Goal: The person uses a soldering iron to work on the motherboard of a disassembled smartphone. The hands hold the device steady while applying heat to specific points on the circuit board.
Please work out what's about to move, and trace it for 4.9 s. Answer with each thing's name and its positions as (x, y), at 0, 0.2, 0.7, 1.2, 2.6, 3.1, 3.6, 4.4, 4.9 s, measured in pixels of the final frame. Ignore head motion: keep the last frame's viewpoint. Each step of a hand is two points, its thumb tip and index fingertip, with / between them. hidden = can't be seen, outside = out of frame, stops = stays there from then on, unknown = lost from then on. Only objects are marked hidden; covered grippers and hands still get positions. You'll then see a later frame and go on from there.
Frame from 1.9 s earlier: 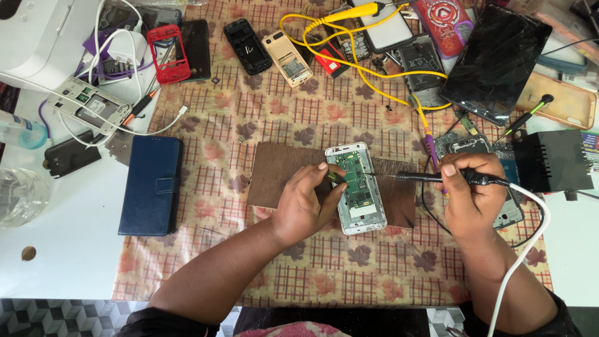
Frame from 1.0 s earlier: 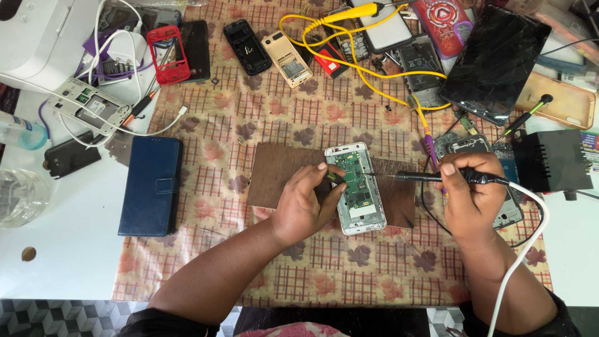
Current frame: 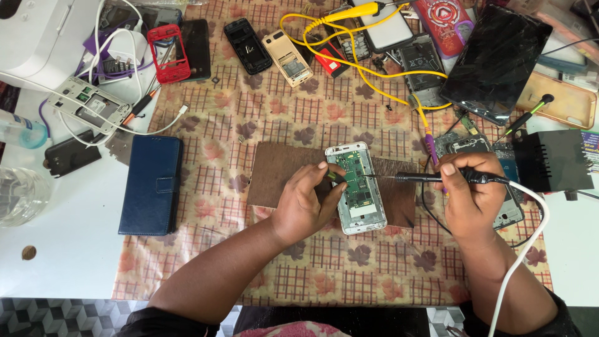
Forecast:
black soldering iron with white cord: (435, 177) (435, 177) (437, 178) (431, 181) (438, 179) (435, 180) (429, 188) (434, 175) (437, 169)
right hand: (448, 168)/(457, 169) (448, 167)/(457, 168) (449, 169)/(457, 171) (442, 172)/(452, 170) (449, 170)/(459, 172) (447, 170)/(456, 171) (436, 182)/(449, 180) (446, 164)/(454, 165) (451, 157)/(457, 158)

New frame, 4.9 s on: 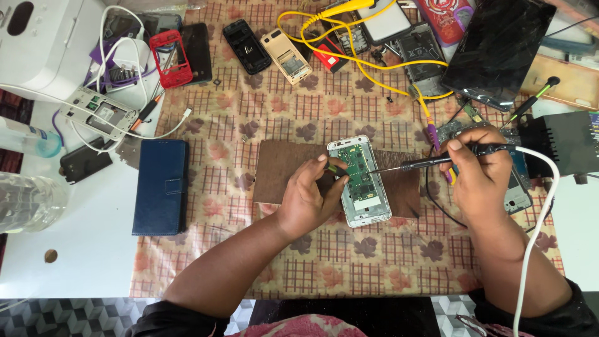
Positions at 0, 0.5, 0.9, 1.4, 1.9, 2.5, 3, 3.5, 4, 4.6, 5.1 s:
black soldering iron with white cord: (441, 158) (439, 159) (440, 159) (441, 158) (440, 159) (439, 160) (440, 161) (438, 165) (432, 179) (441, 165) (437, 168)
right hand: (454, 145)/(460, 146) (450, 145)/(457, 146) (450, 143)/(457, 143) (452, 135)/(459, 139) (451, 136)/(458, 140) (448, 138)/(457, 143) (450, 138)/(456, 142) (447, 148)/(455, 150) (441, 170)/(453, 167) (454, 151)/(458, 152) (448, 156)/(456, 157)

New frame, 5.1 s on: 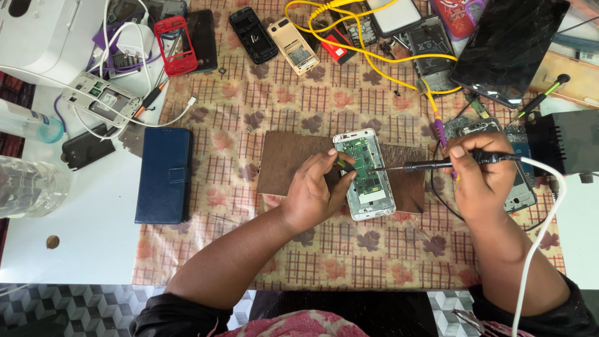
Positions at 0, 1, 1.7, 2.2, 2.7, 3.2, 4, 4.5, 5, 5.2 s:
black soldering iron with white cord: (444, 163) (447, 165) (441, 172) (439, 173) (444, 170) (446, 168) (443, 170) (439, 178) (434, 184) (443, 173)
right hand: (456, 150)/(464, 152) (458, 153)/(468, 155) (449, 162)/(461, 161) (447, 164)/(460, 162) (453, 162)/(465, 160) (455, 158)/(467, 159) (452, 160)/(464, 159) (445, 170)/(458, 168) (439, 177)/(454, 174) (452, 163)/(463, 164)

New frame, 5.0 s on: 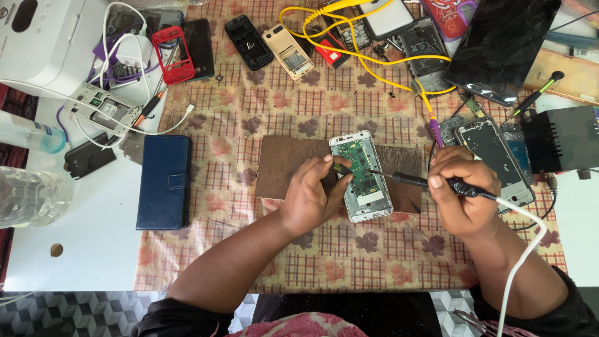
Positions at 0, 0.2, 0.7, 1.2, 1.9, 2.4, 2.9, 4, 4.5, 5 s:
black soldering iron with white cord: (429, 183) (438, 171) (439, 168) (432, 175) (438, 173) (439, 173) (438, 173) (420, 199) (442, 156) (439, 158)
right hand: (434, 176)/(448, 173) (446, 162)/(457, 162) (449, 158)/(460, 158) (438, 168)/(450, 165) (445, 165)/(457, 162) (445, 163)/(458, 160) (445, 164)/(457, 161) (419, 196)/(432, 194) (457, 143)/(462, 144) (450, 137)/(454, 141)

